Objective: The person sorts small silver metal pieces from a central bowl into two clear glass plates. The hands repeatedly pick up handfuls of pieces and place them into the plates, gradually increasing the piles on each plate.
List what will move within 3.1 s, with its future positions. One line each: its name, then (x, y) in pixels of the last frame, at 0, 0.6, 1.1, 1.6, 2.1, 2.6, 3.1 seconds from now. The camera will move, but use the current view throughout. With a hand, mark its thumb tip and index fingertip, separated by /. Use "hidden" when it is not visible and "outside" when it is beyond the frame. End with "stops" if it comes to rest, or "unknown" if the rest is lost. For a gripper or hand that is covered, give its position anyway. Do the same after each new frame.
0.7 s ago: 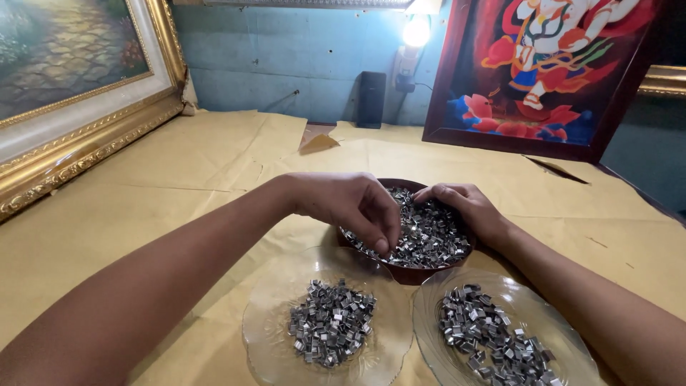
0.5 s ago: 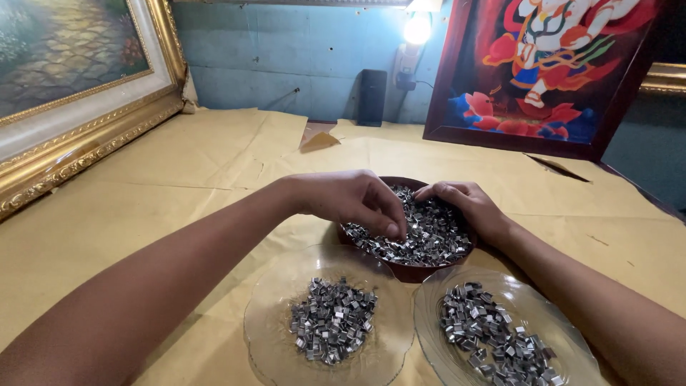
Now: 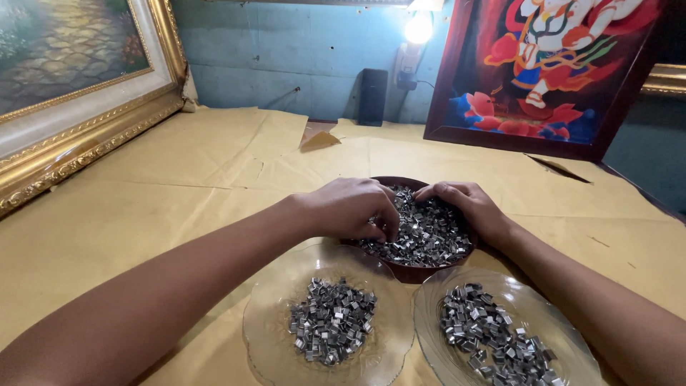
small silver metal piece: hidden hidden hidden hidden (395, 235) (398, 251) (470, 251)
left hand: (383, 242)/(391, 241) (389, 238)/(396, 237) (396, 245)/(396, 243) (395, 251)/(385, 243) (395, 237)/(395, 232) (395, 261)/(407, 241) (459, 256)/(473, 248)

